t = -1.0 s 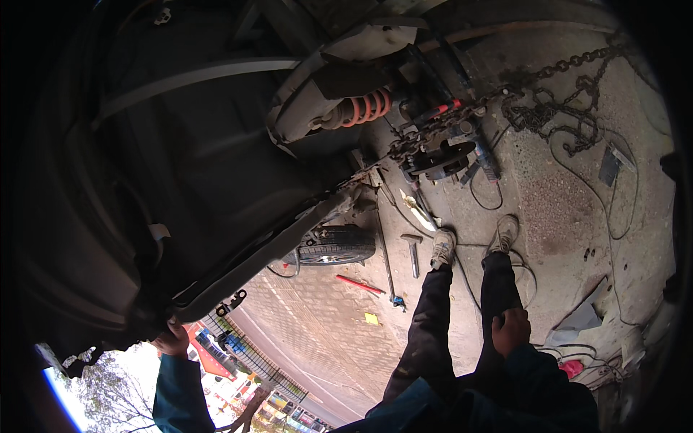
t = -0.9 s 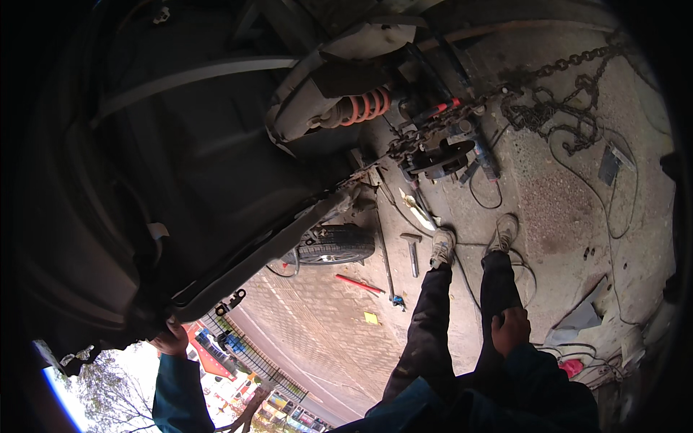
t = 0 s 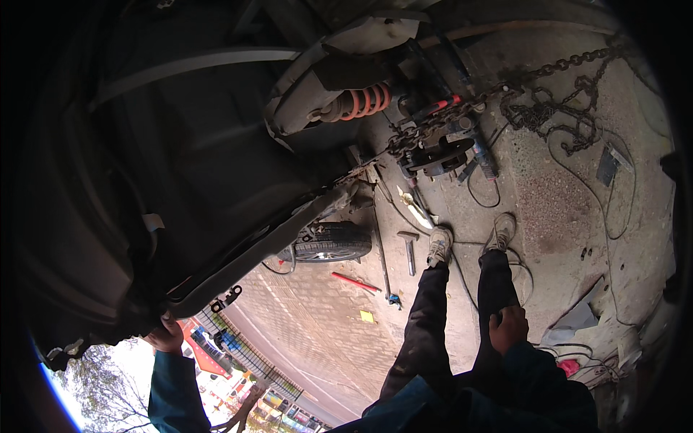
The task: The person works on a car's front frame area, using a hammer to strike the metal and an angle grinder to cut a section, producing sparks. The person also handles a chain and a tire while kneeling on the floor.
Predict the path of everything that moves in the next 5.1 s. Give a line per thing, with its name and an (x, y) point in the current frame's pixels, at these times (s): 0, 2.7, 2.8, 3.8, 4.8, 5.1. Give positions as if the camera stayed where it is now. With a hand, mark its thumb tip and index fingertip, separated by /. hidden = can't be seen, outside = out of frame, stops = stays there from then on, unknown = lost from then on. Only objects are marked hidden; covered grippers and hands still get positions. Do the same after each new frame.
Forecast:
left hand: (159, 310)/(140, 298) (114, 258)/(98, 249) (112, 266)/(96, 258) (130, 230)/(105, 216) (138, 221)/(113, 205) (139, 225)/(116, 211)
right hand: (494, 317)/(503, 313) (439, 261)/(439, 251) (447, 260)/(448, 249) (474, 278)/(480, 271) (470, 285)/(475, 277) (469, 284)/(475, 278)

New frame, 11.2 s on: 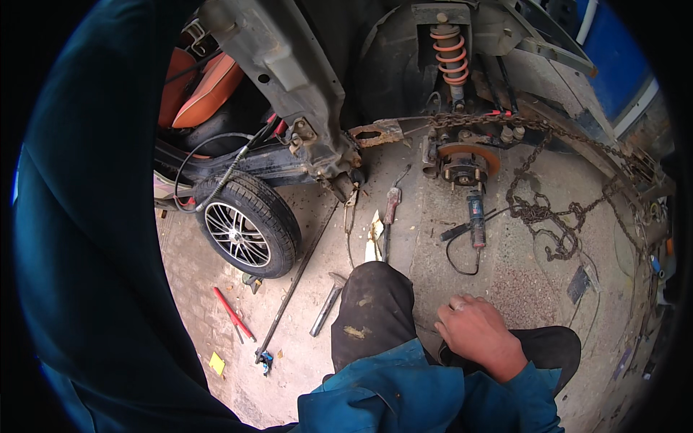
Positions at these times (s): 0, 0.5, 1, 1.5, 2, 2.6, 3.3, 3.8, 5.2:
thin rusty hoist hand chain: (563, 213) (563, 213) (563, 213) (563, 213) (563, 213) (563, 213) (563, 213) (563, 213) (581, 209)
right hand: (440, 326)/(450, 318) (440, 320)/(444, 314) (472, 306)/(480, 297) (581, 341)/(574, 341) (573, 391)/(578, 367) (598, 346)/(586, 343) (587, 248)/(582, 250) (613, 189)/(619, 196) (618, 168)/(615, 169)

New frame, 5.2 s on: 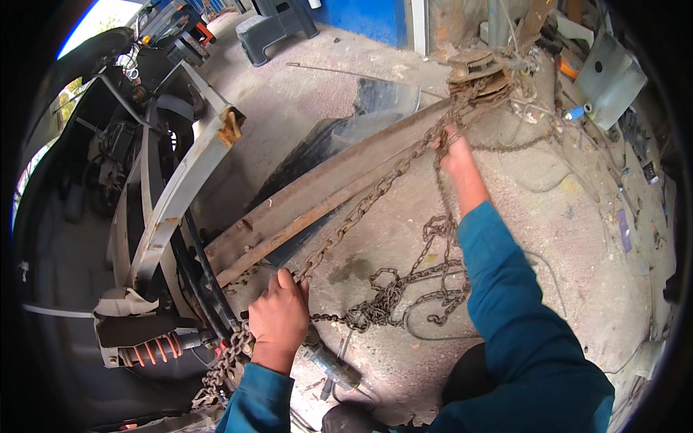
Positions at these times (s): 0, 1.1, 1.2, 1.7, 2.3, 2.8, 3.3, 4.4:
thin rusty hoist hand chain: (445, 206) (425, 239) (422, 241) (403, 241) (358, 211) (404, 253) (384, 278) (365, 272)
left hand: (305, 283)/(285, 285) (398, 333)/(387, 318) (393, 336)/(387, 322) (373, 346)/(363, 334) (316, 304)/(309, 282) (369, 370)/(367, 349) (338, 409)/(334, 369) (314, 406)/(304, 396)
right hand: (446, 117)/(443, 124) (443, 247)/(420, 241) (439, 249)/(414, 246) (411, 246)/(385, 244) (347, 222)/(304, 232) (379, 291)/(358, 298) (358, 311)/(340, 328) (332, 319)/(318, 331)

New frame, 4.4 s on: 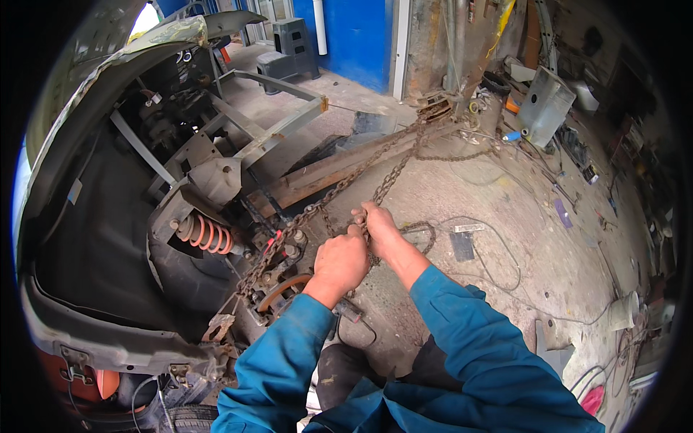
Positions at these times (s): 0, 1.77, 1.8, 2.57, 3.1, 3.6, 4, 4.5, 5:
thin rusty hoist hand chain: (369, 208) (390, 205) (391, 203) (379, 207) (388, 213) (391, 234) (395, 266) (407, 203) (408, 206)
left hand: (359, 243)/(351, 242) (381, 231)/(368, 235) (380, 227)/(368, 233) (372, 226)/(365, 226) (382, 227)/(382, 229) (369, 304)/(364, 309) (365, 351)/(357, 351) (397, 230)/(387, 224) (404, 230)/(401, 231)
right hand: (364, 200)/(354, 211) (391, 193)/(385, 205) (392, 193)/(385, 205) (384, 195)/(373, 206) (400, 201)/(376, 213) (405, 196)/(389, 205) (405, 195)/(396, 204) (408, 189)/(403, 199) (408, 189)/(404, 200)

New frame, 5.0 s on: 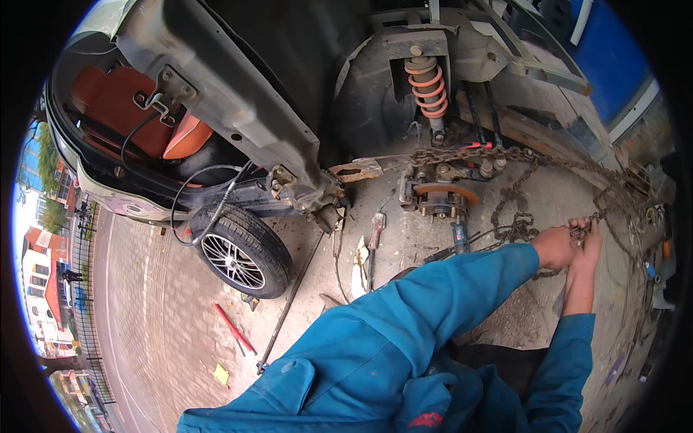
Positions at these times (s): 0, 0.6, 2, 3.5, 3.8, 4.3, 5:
metal-handled hammer: (329, 302) (329, 302) (329, 302) (329, 302) (323, 308) (338, 325) (346, 290)
thin rusty hoist hand chain: (579, 231) (571, 251) (528, 281) (517, 271) stops
left hand: (574, 246)/(567, 243) (552, 278)/(551, 279) (460, 314)/(457, 304) (173, 70)/(152, 43) (323, 302)/(311, 293) (343, 343)/(333, 340) (352, 321)/(342, 310)
right hand: (591, 219)/(585, 224) (592, 230)/(584, 228) (559, 244)/(555, 247) (468, 293)/(470, 292) (475, 297)/(475, 296) (467, 309)/(468, 308) (364, 288)/(359, 294)

